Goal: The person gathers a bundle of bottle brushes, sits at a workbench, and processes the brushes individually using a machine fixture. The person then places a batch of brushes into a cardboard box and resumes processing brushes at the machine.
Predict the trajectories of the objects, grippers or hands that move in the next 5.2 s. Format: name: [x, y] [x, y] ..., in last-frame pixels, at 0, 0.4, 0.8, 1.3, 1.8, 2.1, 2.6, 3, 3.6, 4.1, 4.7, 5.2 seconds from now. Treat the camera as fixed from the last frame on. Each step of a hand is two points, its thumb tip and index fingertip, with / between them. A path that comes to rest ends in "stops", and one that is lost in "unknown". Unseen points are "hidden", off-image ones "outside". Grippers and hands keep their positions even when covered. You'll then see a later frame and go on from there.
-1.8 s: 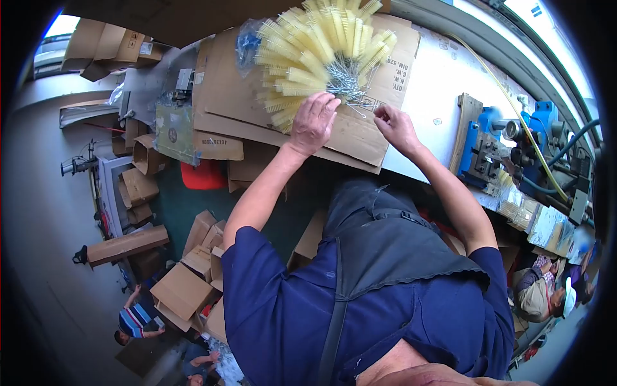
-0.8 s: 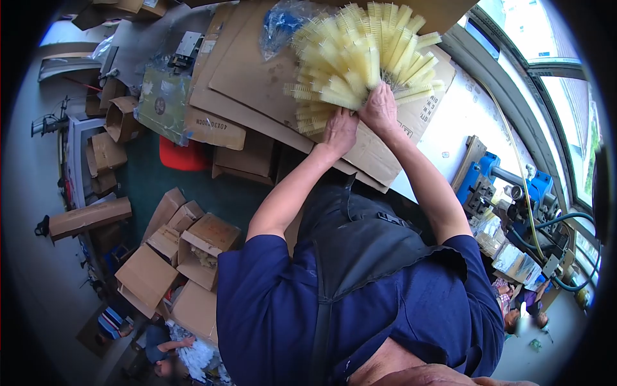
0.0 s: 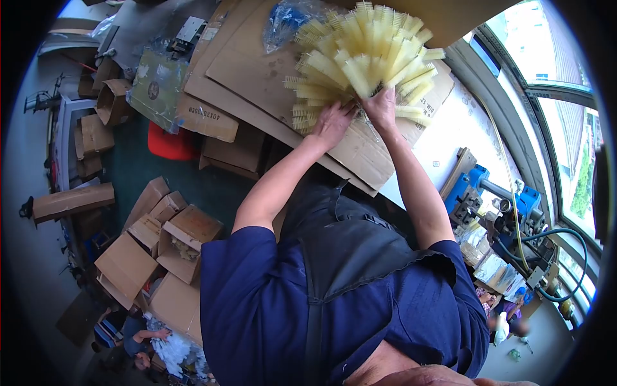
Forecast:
bundle of yellow bottle brushes: [378, 64] [379, 60] [422, 47] [442, 56] [433, 63] [449, 68] [487, 120] [443, 157] [458, 176] [457, 175] [456, 178] [445, 168]
left hand: [344, 119]/[355, 107] [343, 118]/[356, 103] [342, 118]/[354, 104] [369, 119]/[359, 90] [419, 83]/[417, 67] [425, 93]/[421, 77] [391, 97]/[393, 73] [433, 205]/[437, 179] [447, 205]/[449, 197] [444, 195]/[444, 190] [446, 196]/[442, 196] [444, 182]/[442, 177]
right hand: [358, 89]/[378, 73] [360, 82]/[380, 74] [396, 70]/[406, 61] [420, 85]/[423, 74] [405, 101]/[411, 83] [422, 105]/[423, 91] [462, 157]/[458, 141] [428, 194]/[435, 165] [433, 222]/[439, 206] [393, 275]/[389, 275] [380, 279]/[378, 280] [430, 245]/[430, 244]

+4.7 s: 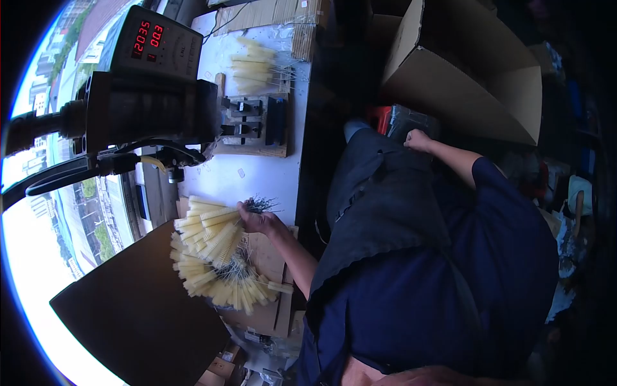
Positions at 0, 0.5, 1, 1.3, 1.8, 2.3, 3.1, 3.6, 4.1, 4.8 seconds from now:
bundle of yellow bottle brushes: [214, 227] [225, 206] [236, 200] [232, 196] [233, 186] [230, 189] [238, 211] [242, 208] [238, 204] [278, 193]
left hand: [238, 203]/[241, 204] [240, 181]/[239, 183] [248, 179]/[248, 177] [246, 177]/[246, 176] [248, 175]/[249, 174] [251, 171]/[244, 164] [258, 177]/[256, 179] [262, 180]/[257, 183] [261, 183]/[254, 183] [313, 178]/[296, 168]
right hand: [404, 146]/[407, 146] [331, 95]/[333, 93] [341, 87]/[340, 85] [388, 98]/[393, 99] [389, 115]/[394, 117] [389, 110]/[392, 112] [370, 89]/[371, 91] [394, 116]/[399, 119] [392, 116]/[397, 118] [291, 150]/[292, 152]

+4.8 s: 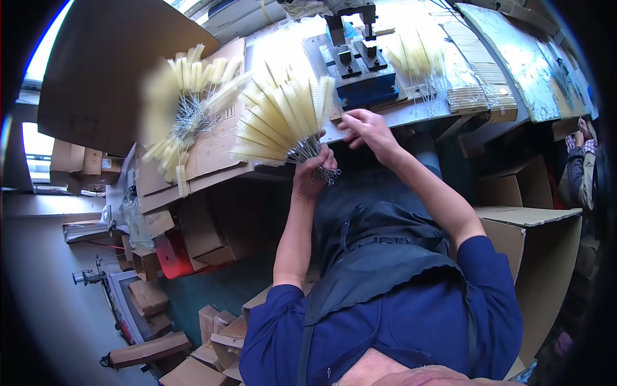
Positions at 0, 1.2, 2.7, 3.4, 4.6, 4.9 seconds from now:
bundle of yellow bottle brushes: [284, 121] [265, 102] stops
yellow bottle brush: hidden [355, 77] [355, 76] [387, 73] hidden hidden
left hand: [321, 159]/[326, 134] [308, 113]/[304, 104] stops
right hand: [347, 117]/[344, 121] [350, 59]/[341, 69] [345, 59]/[339, 68] [381, 53]/[379, 63] unknown

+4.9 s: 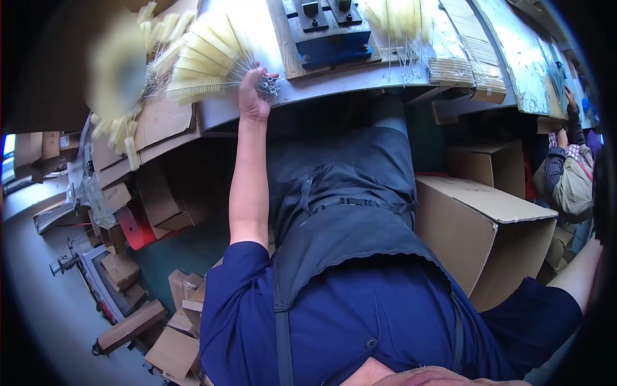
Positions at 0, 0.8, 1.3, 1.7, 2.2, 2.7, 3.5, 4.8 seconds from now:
bundle of yellow bottle brushes: [214, 63] [215, 70] [210, 67] [211, 63] [213, 61] [213, 60] [243, 76] [210, 66]
yellow bottle brush: hidden hidden hidden hidden hidden hidden [300, 56] [319, 30]
left hand: [260, 69]/[259, 63] [258, 70]/[258, 63] [259, 69]/[258, 63] [258, 67]/[258, 61] [251, 89]/[253, 86] [261, 73]/[260, 67] [288, 117]/[300, 103] [264, 75]/[259, 69]

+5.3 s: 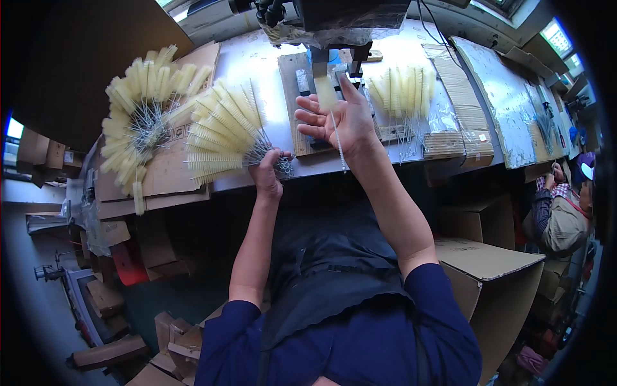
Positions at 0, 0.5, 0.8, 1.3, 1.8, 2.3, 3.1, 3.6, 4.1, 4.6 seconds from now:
yellow bottle brush: [330, 108] [328, 116] [361, 115] [365, 114] [407, 101] [400, 87] hidden hidden hidden hidden
yellow bottle brush: hidden hidden hidden hidden hidden hidden [335, 119] [323, 96] [323, 116] [364, 113]
right hand: [338, 78]/[313, 95] [321, 100]/[316, 115] [361, 105]/[352, 120] [363, 95]/[358, 110] [404, 87]/[398, 100] [401, 85]/[400, 84] [334, 104]/[323, 118] [343, 80]/[317, 98] [319, 103]/[315, 115] [363, 99]/[359, 109]

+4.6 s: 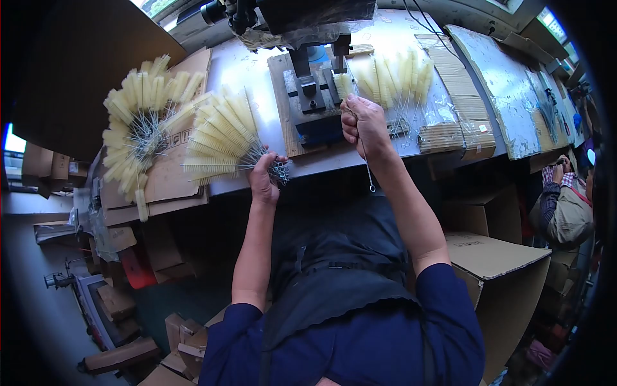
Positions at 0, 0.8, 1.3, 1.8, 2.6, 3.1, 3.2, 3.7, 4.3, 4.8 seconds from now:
bundle of yellow bottle brushes: [228, 138] [226, 141] [242, 144] [220, 140] [220, 139] [223, 139] [223, 137] [225, 134] [243, 145] [244, 148]
yellow bottle brush: [351, 110] [398, 77] hidden hidden hidden hidden hidden hidden hidden hidden
yellow bottle brush: hidden hidden [297, 118] [313, 119] [293, 117] [349, 108] [349, 107] [373, 101] hidden hidden
left hand: [272, 154]/[268, 146] [269, 161]/[267, 145] [290, 179]/[287, 159] [266, 160]/[261, 145] [267, 157]/[261, 146] [267, 156]/[261, 145] [268, 156]/[261, 145] [268, 158]/[262, 145] [282, 186]/[281, 167] [292, 194]/[286, 180]
right hand: [349, 96]/[345, 106] [391, 70]/[403, 66] [281, 116]/[282, 119] [313, 101]/[299, 118] [286, 103]/[281, 116] [346, 93]/[342, 106] [346, 92]/[343, 106] [371, 86]/[364, 100] [273, 127]/[277, 130] [265, 135]/[269, 127]

